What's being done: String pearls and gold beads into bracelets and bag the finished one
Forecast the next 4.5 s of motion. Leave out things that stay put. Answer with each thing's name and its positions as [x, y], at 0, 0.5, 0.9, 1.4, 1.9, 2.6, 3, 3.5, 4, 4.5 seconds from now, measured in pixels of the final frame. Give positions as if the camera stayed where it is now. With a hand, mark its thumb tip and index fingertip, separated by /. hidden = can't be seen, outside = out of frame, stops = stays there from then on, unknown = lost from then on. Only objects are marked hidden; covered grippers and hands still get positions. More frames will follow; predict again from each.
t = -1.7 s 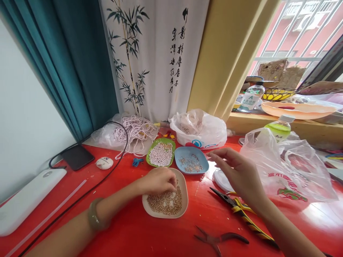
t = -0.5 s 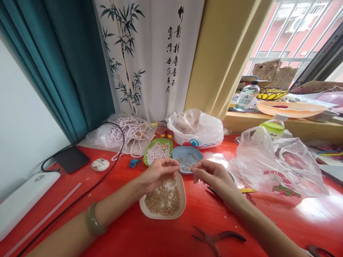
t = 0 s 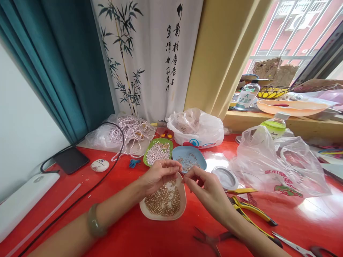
thin beading wire with pearls and gold beads: [183, 176] [183, 175] [183, 175] [182, 175] [181, 175] [180, 179] [171, 193] [167, 206] [176, 179] [179, 171]
left hand: [181, 169]/[180, 166] [182, 170]/[181, 168] [182, 170]/[181, 168] [182, 171]/[180, 168] [183, 174]/[180, 168] [156, 145]/[157, 144] [159, 145]/[161, 145] [160, 145]/[161, 145] [169, 154]/[170, 154] [178, 167]/[178, 165]
right hand: [188, 177]/[188, 186] [187, 177]/[187, 186] [189, 178]/[187, 185] [188, 179]/[187, 186] [183, 176]/[182, 182] [183, 178]/[182, 177] [171, 193]/[171, 196] [166, 207]/[163, 210] [174, 181]/[175, 186] [180, 172]/[181, 180]

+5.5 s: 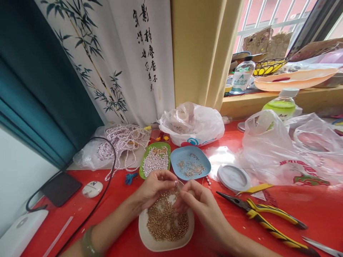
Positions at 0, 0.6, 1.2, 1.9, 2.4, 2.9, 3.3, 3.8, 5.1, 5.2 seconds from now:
thin beading wire with pearls and gold beads: [179, 186] [179, 187] [179, 188] [180, 188] [181, 188] [181, 188] [180, 188] [179, 186] [196, 183] [197, 183]
left hand: [177, 184]/[175, 180] [179, 186]/[177, 180] [179, 187]/[178, 184] [178, 184]/[177, 181] [178, 185]/[178, 181] [179, 187]/[178, 184] [182, 189]/[182, 183] [180, 186]/[179, 186] [140, 148]/[138, 147] [139, 148]/[138, 146]
right hand: [180, 190]/[184, 197] [179, 189]/[183, 197] [178, 191]/[182, 197] [179, 189]/[182, 197] [179, 190]/[183, 196] [179, 190]/[183, 197] [178, 189]/[183, 195] [180, 188]/[180, 193] [191, 175]/[190, 182] [192, 173]/[189, 181]

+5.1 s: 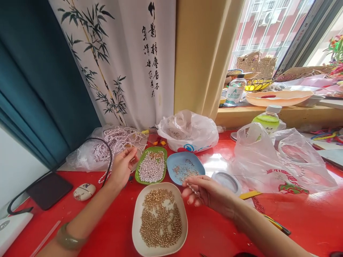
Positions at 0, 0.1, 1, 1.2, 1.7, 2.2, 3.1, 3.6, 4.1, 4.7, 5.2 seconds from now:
thin beading wire with pearls and gold beads: [191, 188] [191, 188] [175, 190] [177, 193] [178, 190] [172, 197] [177, 190] [177, 190] [175, 194] stops
left hand: [138, 151]/[136, 149] [137, 151]/[136, 149] [175, 188]/[176, 191] [177, 189]/[177, 191] [166, 178]/[167, 173] [157, 171]/[159, 168] [163, 194]/[168, 199] [166, 195]/[167, 198] [174, 188]/[173, 186] [174, 188]/[172, 186] [174, 189]/[173, 189]
right hand: [187, 179]/[185, 186] [187, 177]/[184, 185] [179, 198]/[171, 189] [177, 207]/[168, 199] [177, 192]/[181, 197] [170, 198]/[173, 202] [176, 189]/[180, 196] [176, 191]/[179, 197] [173, 197]/[177, 205] stops

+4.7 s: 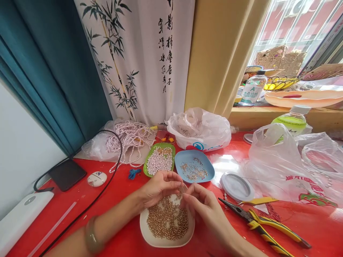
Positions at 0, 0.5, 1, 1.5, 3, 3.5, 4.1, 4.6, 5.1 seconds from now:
left hand: [183, 184]/[181, 182] [184, 186]/[182, 185] [180, 180]/[180, 179] [161, 169]/[163, 170] unknown
right hand: [183, 193]/[186, 202] [182, 194]/[185, 203] [183, 191]/[184, 201] [183, 190]/[184, 199] [183, 191]/[182, 192] [182, 195]/[183, 202] [183, 199]/[185, 204] [183, 200]/[186, 205] [185, 204]/[186, 207]

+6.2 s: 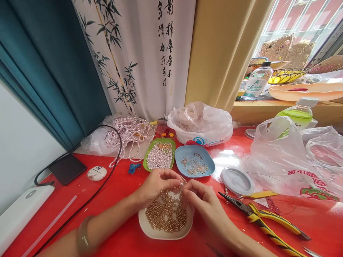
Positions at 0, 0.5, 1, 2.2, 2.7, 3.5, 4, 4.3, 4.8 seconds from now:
left hand: [183, 183]/[182, 183] [184, 185]/[180, 187] [173, 190]/[176, 193] [181, 185]/[180, 182] [182, 186]/[180, 183] [155, 154]/[158, 154] [158, 159]/[160, 160] [160, 159]/[161, 161] [180, 176]/[180, 174]

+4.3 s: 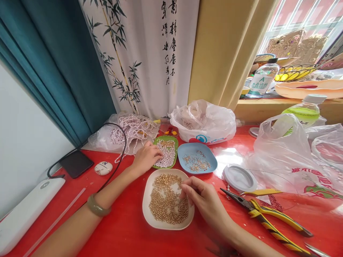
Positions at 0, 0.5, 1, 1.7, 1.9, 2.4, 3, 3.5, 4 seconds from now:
thin beading wire with pearls and gold beads: [182, 183] [184, 179] [183, 179] [183, 180] [184, 181] [184, 182] [186, 179] [197, 167] [205, 189]
left hand: [163, 156]/[164, 158] [183, 172]/[183, 170] [183, 174]/[182, 172] [184, 179]/[183, 177] [184, 181]/[183, 178] [185, 184]/[183, 181] [186, 178]/[186, 180] [198, 167]/[201, 167] [208, 185]/[209, 185]
right hand: [182, 185]/[182, 194] [183, 181]/[183, 191] [183, 181]/[183, 192] [184, 181]/[186, 192] [185, 182]/[188, 193] [184, 182]/[187, 194] [186, 180]/[182, 182] [197, 168]/[197, 177] [252, 132]/[248, 134]

